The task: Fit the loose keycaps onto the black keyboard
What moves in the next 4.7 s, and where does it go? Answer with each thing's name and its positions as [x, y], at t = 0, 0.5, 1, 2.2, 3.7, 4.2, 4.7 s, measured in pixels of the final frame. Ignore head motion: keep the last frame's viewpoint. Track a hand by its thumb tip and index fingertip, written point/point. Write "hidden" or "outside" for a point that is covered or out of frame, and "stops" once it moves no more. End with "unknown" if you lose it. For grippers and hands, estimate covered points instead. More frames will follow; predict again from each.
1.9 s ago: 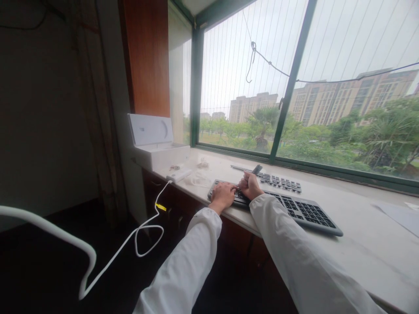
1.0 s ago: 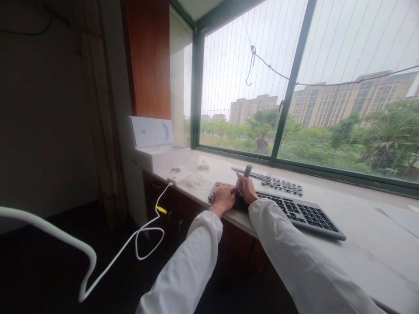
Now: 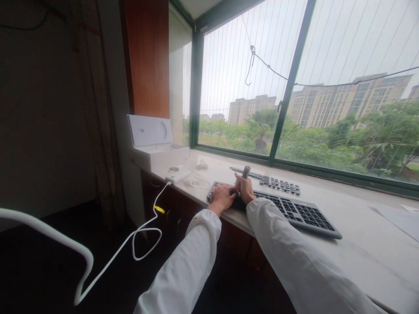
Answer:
dark slim pry tool: [245, 174] [245, 174] [243, 175] [242, 175] [251, 173] [256, 177] [242, 173]
right hand: [235, 174]/[241, 184] [234, 174]/[241, 184] [232, 176]/[239, 184] [232, 177]/[239, 185] [240, 173]/[246, 180] [245, 175]/[250, 182] [233, 174]/[239, 182]

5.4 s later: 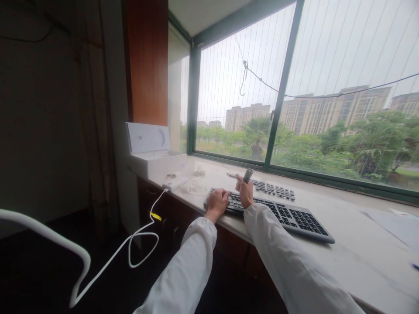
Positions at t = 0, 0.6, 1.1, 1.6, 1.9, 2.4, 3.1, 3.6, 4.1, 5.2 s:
dark slim pry tool: [247, 177] [230, 184] [229, 183] [231, 183] [230, 185] [229, 184] [228, 185] [243, 184] [323, 210] [312, 205]
small black keycap: [225, 194] [219, 189] [219, 187] [219, 187] [219, 186] [219, 186] [218, 187] [219, 187] [215, 188] [229, 175]
left hand: [229, 193]/[229, 194] [221, 186]/[220, 190] [221, 188]/[221, 184] [221, 189]/[220, 186] [219, 188]/[219, 185] [220, 187]/[220, 185] [220, 187]/[221, 185] [219, 186]/[221, 186] [220, 187]/[219, 188] [238, 182]/[240, 180]
right hand: [236, 174]/[239, 186] [223, 185]/[229, 192] [223, 184]/[228, 193] [225, 184]/[226, 190] [223, 186]/[223, 188] [223, 186]/[225, 190] [223, 186]/[226, 192] [246, 185]/[243, 184] [325, 210]/[324, 210] [318, 208]/[313, 211]

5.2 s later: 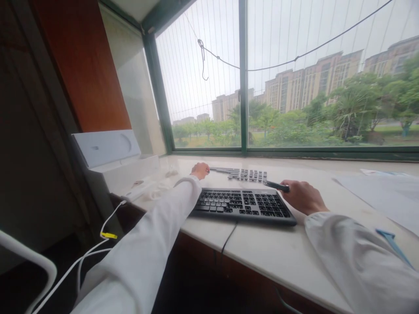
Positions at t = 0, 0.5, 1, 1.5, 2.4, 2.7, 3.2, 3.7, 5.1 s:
dark slim pry tool: [277, 186] [274, 186] [275, 186] [275, 185] [281, 178] [245, 162] [206, 172] [203, 172] [198, 172]
left hand: [207, 175]/[209, 173] [213, 171]/[213, 168] [215, 170]/[215, 166] [213, 169]/[214, 165] [180, 191]/[183, 192] [184, 196]/[189, 194] stops
right hand: [283, 188]/[280, 191] [280, 188]/[278, 190] [281, 188]/[278, 190] [281, 187]/[278, 190] [278, 181]/[277, 180] [230, 161]/[231, 168] [198, 172]/[198, 178] [194, 172]/[195, 179] [189, 171]/[192, 180]

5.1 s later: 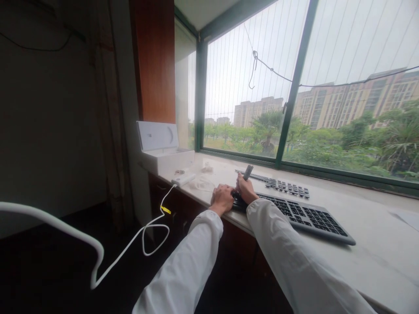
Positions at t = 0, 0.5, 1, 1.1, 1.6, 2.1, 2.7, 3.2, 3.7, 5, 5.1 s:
dark slim pry tool: [247, 174] [246, 175] [247, 176] [247, 176] [243, 173] [235, 178] [233, 180] [232, 182] [233, 181] [242, 178] [248, 176]
small black keycap: hidden [233, 194] [234, 194] [233, 194] [227, 187] [225, 184] stops
left hand: [231, 193]/[236, 193] [236, 192]/[236, 192] [237, 193]/[237, 192] [237, 194]/[237, 192] [228, 186]/[229, 186] [225, 183]/[226, 185] stops

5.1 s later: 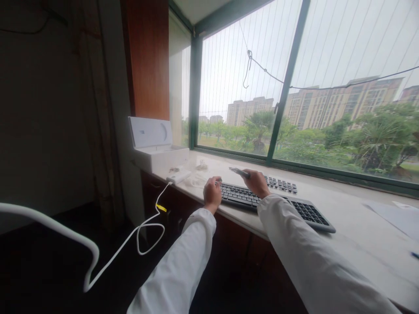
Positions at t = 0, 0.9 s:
left hand: [220, 182]/[222, 178] [229, 186]/[228, 182]

